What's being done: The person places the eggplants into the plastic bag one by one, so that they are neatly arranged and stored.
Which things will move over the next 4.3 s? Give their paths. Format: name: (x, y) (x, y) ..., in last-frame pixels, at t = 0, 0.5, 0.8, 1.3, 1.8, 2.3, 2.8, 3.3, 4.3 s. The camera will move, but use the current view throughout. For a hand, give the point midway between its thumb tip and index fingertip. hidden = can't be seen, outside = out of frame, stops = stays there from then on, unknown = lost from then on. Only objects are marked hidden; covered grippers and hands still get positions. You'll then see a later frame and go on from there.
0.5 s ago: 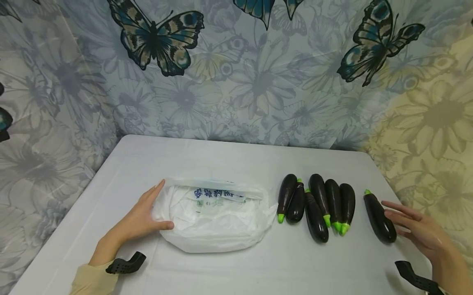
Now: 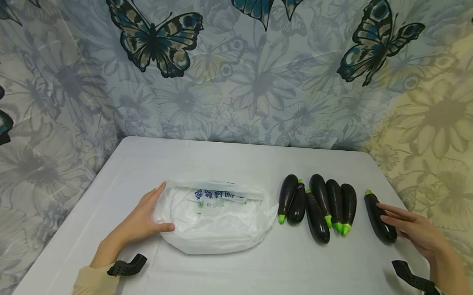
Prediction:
dark purple eggplant with green stem: (380, 218) (380, 218) (380, 219) (387, 214) (372, 205) (352, 201) (312, 200) (270, 205) (196, 213)
right hand: (384, 211) (384, 212) (385, 213) (392, 208) (383, 200) (363, 198) (323, 197) (277, 202) (200, 209)

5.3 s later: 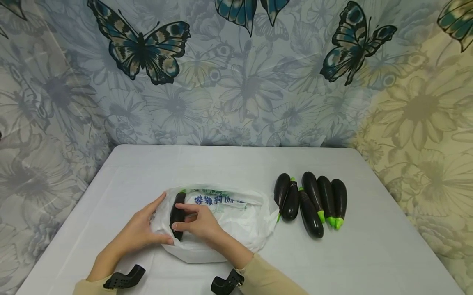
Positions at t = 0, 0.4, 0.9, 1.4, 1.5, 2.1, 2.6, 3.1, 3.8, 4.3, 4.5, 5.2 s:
right hand: (180, 217) (181, 217) (180, 218) (179, 217) (179, 217) (188, 214) (239, 200) (308, 185) (360, 189) (358, 192) (356, 194) (351, 195)

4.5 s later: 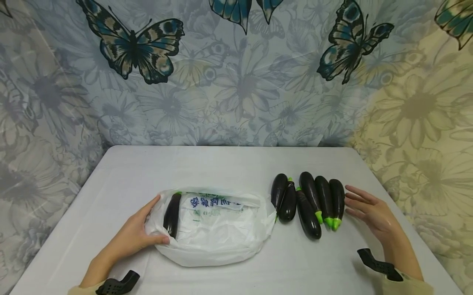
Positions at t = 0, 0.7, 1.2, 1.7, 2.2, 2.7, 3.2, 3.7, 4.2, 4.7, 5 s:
dark purple eggplant with green stem: (337, 202) (337, 202) (337, 202) (337, 202) (337, 204) (339, 204) (341, 206) (342, 206) (345, 202) (345, 196) (339, 195)
right hand: (353, 194) (348, 194) (347, 197) (346, 200) (346, 200) (348, 201) (350, 202) (350, 201) (353, 199) (355, 195) (350, 195)

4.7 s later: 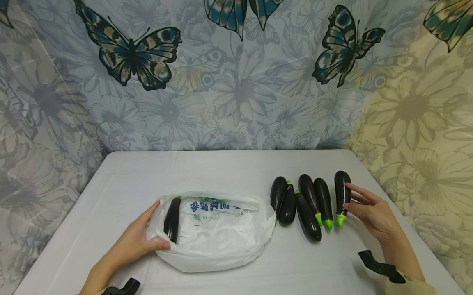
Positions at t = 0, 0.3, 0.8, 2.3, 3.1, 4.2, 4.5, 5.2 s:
dark purple eggplant with green stem: (343, 197) (338, 196) (326, 197) (266, 213) (226, 229) (193, 220) (190, 218) (187, 219)
right hand: (353, 195) (349, 195) (337, 196) (276, 213) (234, 225) (199, 216) (195, 215) (191, 216)

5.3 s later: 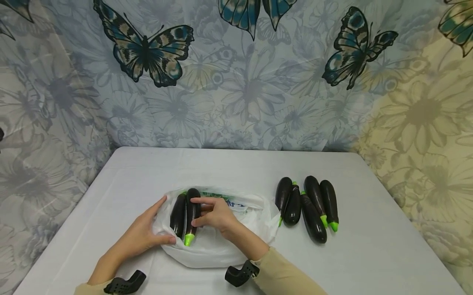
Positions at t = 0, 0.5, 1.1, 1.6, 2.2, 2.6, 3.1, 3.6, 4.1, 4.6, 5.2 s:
right hand: (197, 214) (197, 214) (197, 215) (195, 214) (195, 213) (206, 210) (231, 198) (252, 195) (286, 194) (315, 196) (349, 191)

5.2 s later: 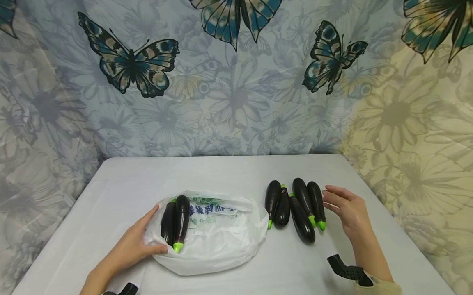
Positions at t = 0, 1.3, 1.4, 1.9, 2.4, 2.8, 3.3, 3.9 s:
right hand: (332, 190) (329, 193) (328, 193) (325, 193) (321, 199) stops

